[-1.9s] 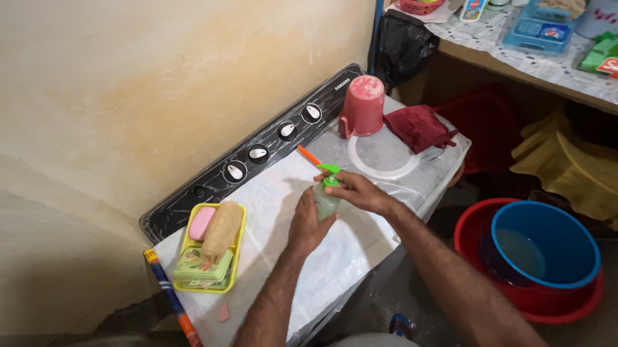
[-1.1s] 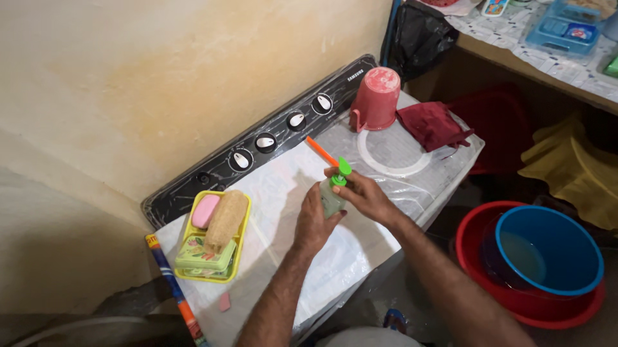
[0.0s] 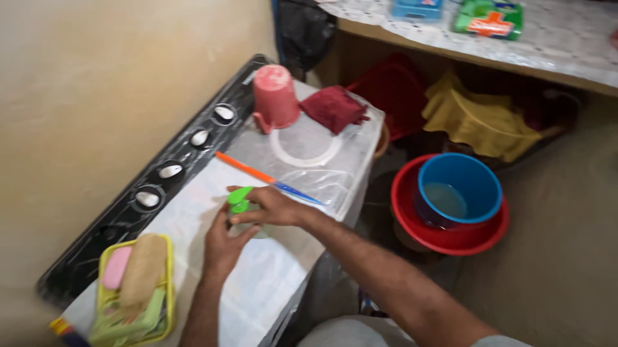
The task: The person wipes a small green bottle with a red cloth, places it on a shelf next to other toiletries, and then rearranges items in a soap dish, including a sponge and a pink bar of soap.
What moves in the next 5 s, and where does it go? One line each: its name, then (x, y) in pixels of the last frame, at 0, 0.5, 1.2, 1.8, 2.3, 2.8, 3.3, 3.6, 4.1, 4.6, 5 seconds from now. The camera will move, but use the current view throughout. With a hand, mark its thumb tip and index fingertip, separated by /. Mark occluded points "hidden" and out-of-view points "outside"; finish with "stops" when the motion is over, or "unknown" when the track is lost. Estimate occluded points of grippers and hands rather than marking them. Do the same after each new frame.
small green pump bottle: (241, 214) (237, 210) (241, 215) (245, 215) (248, 215) (249, 210) (247, 209) (247, 211) (249, 209) (276, 160) (282, 161)
left hand: (258, 228)/(234, 200) (252, 225)/(232, 207) (259, 223)/(237, 206) (258, 225)/(236, 200) (258, 223)/(239, 204) (259, 224)/(239, 201) (257, 222)/(238, 201) (258, 222)/(238, 202) (258, 218)/(240, 201) (286, 167)/(268, 156) (282, 165)/(250, 155)
right hand: (235, 224)/(230, 205) (226, 218)/(232, 197) (240, 221)/(232, 199) (245, 222)/(234, 198) (249, 222)/(241, 190) (245, 226)/(239, 192) (238, 218)/(244, 191) (242, 223)/(240, 187) (265, 209)/(268, 178) (325, 137)/(330, 107) (352, 102)/(352, 89)

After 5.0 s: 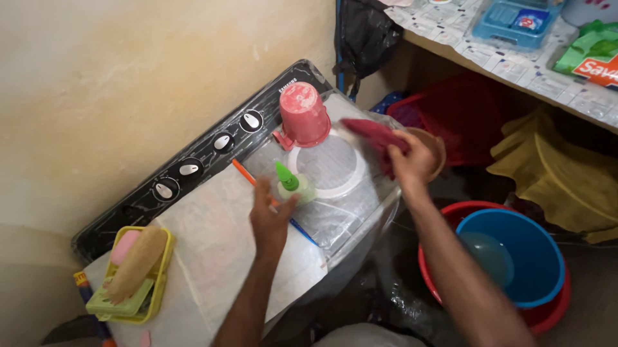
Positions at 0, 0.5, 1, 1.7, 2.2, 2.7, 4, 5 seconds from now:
dark red cloth: (379, 141) (343, 212) (330, 209) (344, 184) (308, 202) (317, 202) (330, 229) (287, 206)
left hand: (295, 196)/(265, 178) (325, 205)/(351, 203) (308, 217)/(348, 208) (297, 205)/(284, 174) (292, 196)/(286, 187) (299, 199)/(291, 186) (284, 219)/(269, 199) (289, 203)/(282, 182)
right hand: (392, 144)/(396, 129) (360, 234)/(371, 203) (329, 235)/(332, 202) (345, 165)/(344, 156) (303, 175)/(302, 172) (310, 170)/(305, 172) (341, 216)/(343, 209) (300, 200)/(301, 171)

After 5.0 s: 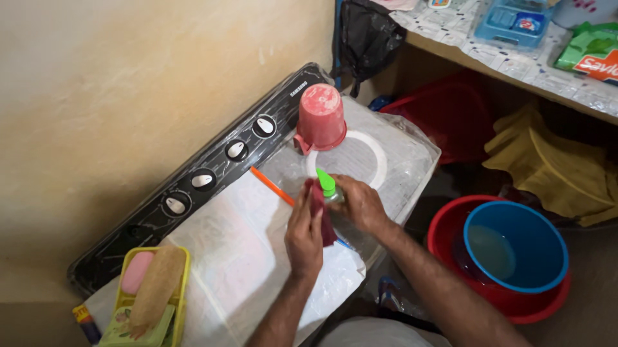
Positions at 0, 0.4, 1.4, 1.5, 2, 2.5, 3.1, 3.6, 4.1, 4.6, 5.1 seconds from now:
small green pump bottle: (331, 194) (330, 189) (327, 191) (329, 191) (326, 181) (323, 188) (317, 196) (322, 200) (284, 214) (295, 208) (307, 202)
dark red cloth: (320, 212) (314, 204) (304, 197) (308, 195) (325, 226) (356, 229) (398, 216) (385, 211) (306, 197) (319, 201) (331, 214)
left hand: (319, 209)/(310, 189) (312, 193)/(310, 181) (300, 180)/(304, 192) (306, 179)/(307, 189) (324, 233)/(321, 214) (356, 227)/(356, 242) (339, 209)/(299, 189) (330, 214)/(320, 178) (300, 228)/(286, 196) (308, 224)/(293, 190) (313, 221)/(301, 187)
right hand: (327, 206)/(326, 175) (325, 207)/(326, 175) (322, 208)/(324, 175) (320, 207)/(324, 172) (323, 198)/(330, 166) (375, 193)/(371, 176) (427, 196)/(400, 191) (401, 192)/(392, 177) (311, 213)/(304, 192) (321, 211)/(317, 189) (331, 200)/(332, 186)

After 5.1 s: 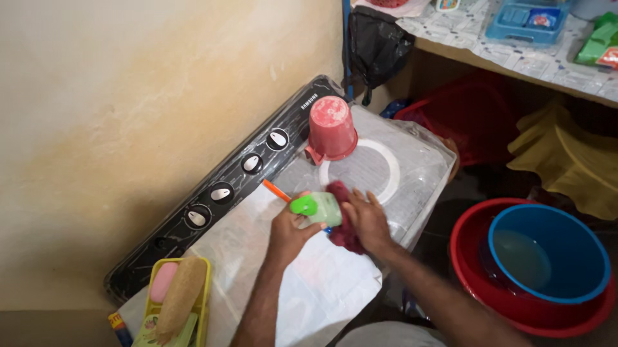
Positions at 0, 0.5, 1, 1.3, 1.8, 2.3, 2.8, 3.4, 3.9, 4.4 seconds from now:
small green pump bottle: (320, 207) (330, 207) (332, 205) (330, 207) (332, 206) (332, 204) (333, 204) (331, 207) (321, 218) (321, 224)
dark red cloth: (344, 218) (320, 184) (345, 217) (341, 199) (344, 211) (346, 216) (350, 218) (347, 211) (327, 199) (322, 200)
left hand: (326, 226)/(312, 193) (341, 221)/(330, 196) (341, 222)/(326, 187) (337, 222)/(326, 188) (337, 219)/(326, 187) (341, 219)/(327, 186) (341, 220)/(327, 185) (352, 213)/(328, 198) (332, 226)/(325, 226) (335, 232)/(326, 214)
right hand: (343, 204)/(343, 189) (326, 189)/(326, 171) (347, 198)/(346, 185) (347, 193)/(345, 182) (340, 186)/(332, 182) (350, 197)/(346, 184) (354, 196)/(350, 188) (350, 201)/(347, 189) (330, 204)/(325, 192) (332, 205)/(324, 196)

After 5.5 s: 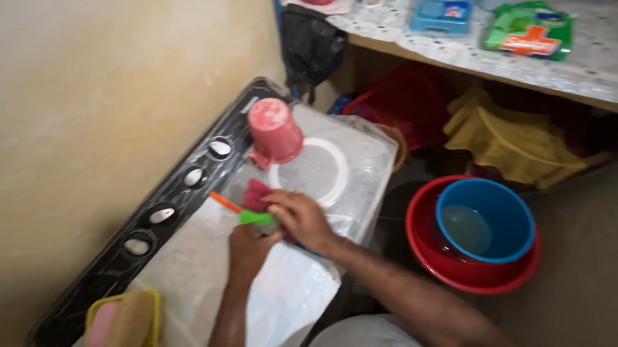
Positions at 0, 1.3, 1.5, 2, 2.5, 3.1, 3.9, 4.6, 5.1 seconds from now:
small green pump bottle: (263, 224) (285, 212) (279, 200) (274, 197) (272, 197) (270, 193) (281, 197) stops
dark red cloth: (263, 201) (302, 207) (306, 192) (299, 198) (298, 199) (289, 175) (317, 183) (296, 202) (296, 206)
left hand: (281, 231)/(269, 227) (289, 226)/(271, 197) (285, 212)/(266, 196) (279, 201)/(264, 195) (274, 195)/(260, 194) (265, 192)/(257, 187) (283, 211)/(273, 192) (282, 211)/(271, 190) (276, 214)/(273, 193)
right hand: (275, 205)/(270, 196) (293, 198)/(288, 189) (303, 187)/(301, 176) (294, 194)/(293, 177) (298, 207)/(295, 179) (302, 205)/(289, 181) (315, 186)/(313, 162) (309, 217)/(277, 178) (288, 216)/(271, 175)

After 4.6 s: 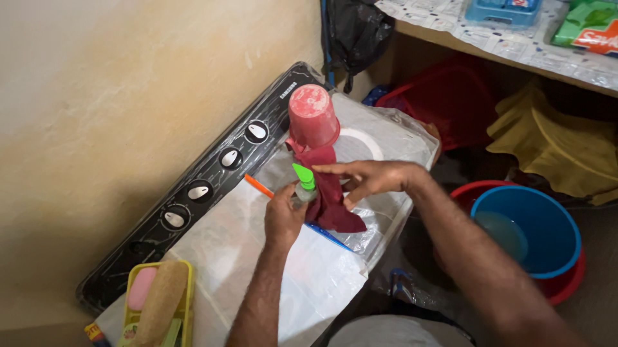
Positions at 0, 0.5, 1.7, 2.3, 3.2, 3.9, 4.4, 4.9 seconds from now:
small green pump bottle: (306, 189) (308, 187) (312, 188) (321, 190) (314, 193) (321, 199) (316, 200) (314, 198)
dark red cloth: (328, 193) (326, 197) (320, 202) (338, 202) (336, 215) (349, 218) (339, 200) (333, 209)
left hand: (311, 200)/(302, 179) (304, 203)/(303, 182) (314, 196)/(308, 185) (316, 200)/(312, 185) (326, 203)/(308, 187) (324, 213)/(316, 173) (327, 211)/(310, 185) (329, 209)/(307, 186)
right hand: (341, 209)/(311, 168) (317, 206)/(304, 164) (306, 199)/(300, 178) (320, 196)/(314, 168) (339, 200)/(337, 169) (340, 193)/(335, 168) (340, 216)/(335, 188) (340, 202)/(337, 178)

